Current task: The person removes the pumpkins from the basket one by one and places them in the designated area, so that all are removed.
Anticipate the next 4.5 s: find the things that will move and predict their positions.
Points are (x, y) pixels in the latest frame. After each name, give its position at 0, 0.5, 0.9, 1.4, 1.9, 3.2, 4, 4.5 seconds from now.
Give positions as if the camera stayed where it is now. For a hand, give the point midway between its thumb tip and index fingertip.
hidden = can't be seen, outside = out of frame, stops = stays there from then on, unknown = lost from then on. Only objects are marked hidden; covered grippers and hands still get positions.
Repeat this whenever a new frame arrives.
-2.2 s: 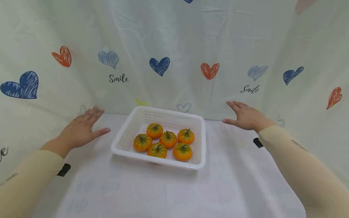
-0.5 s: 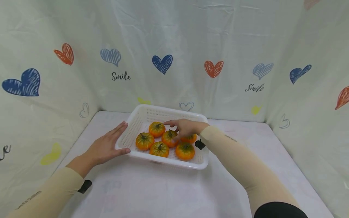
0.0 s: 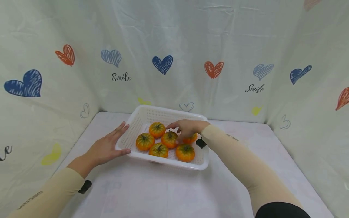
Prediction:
small orange pumpkin: (170, 140) (169, 140) (169, 140) (168, 140) (168, 139) (193, 112) (222, 117) (217, 129)
right hand: (169, 137) (166, 139) (165, 139) (165, 140) (164, 140) (191, 110) (221, 114) (215, 127)

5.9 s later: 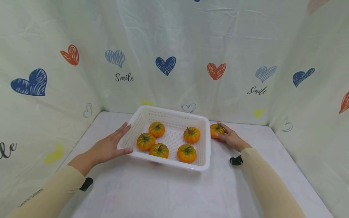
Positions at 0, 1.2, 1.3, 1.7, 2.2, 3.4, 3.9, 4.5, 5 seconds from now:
small orange pumpkin: (191, 135) (191, 135) (191, 135) (191, 135) (191, 135) (181, 138) (178, 138) stops
right hand: (216, 129) (216, 130) (217, 130) (223, 132) (225, 111) (174, 126) (174, 134) (172, 136) (172, 136)

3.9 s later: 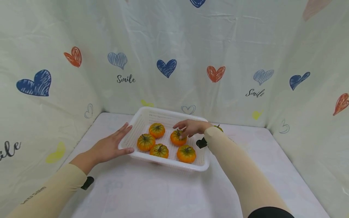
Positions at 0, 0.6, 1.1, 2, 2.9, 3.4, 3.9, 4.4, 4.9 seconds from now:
small orange pumpkin: (178, 138) (177, 137) (176, 138) (177, 133) (178, 129) (186, 120) (202, 114) (226, 119) (235, 129)
right hand: (175, 135) (173, 137) (172, 137) (174, 133) (175, 127) (184, 118) (201, 113) (225, 118) (234, 127)

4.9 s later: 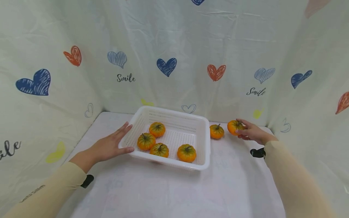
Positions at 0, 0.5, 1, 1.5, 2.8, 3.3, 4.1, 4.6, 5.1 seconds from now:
right hand: (235, 126) (231, 130) (231, 129) (231, 130) (239, 117) (193, 106) (160, 121) (156, 125) (154, 128)

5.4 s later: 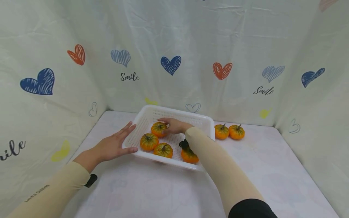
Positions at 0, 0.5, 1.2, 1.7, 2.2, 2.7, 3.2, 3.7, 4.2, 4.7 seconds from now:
small orange pumpkin: (159, 130) (158, 131) (156, 131) (157, 131) (158, 132) (165, 125) (176, 124) (198, 117) (222, 115) (231, 120)
right hand: (157, 128) (155, 129) (153, 130) (153, 130) (154, 130) (161, 126) (171, 124) (195, 115) (221, 114) (230, 119)

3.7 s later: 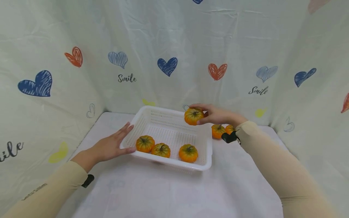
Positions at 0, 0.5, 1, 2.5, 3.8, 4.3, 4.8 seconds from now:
small orange pumpkin: (194, 116) (218, 115) (227, 120) (250, 130) stops
right hand: (191, 115) (217, 114) (226, 118) (249, 128) (250, 132) (249, 130) (249, 129)

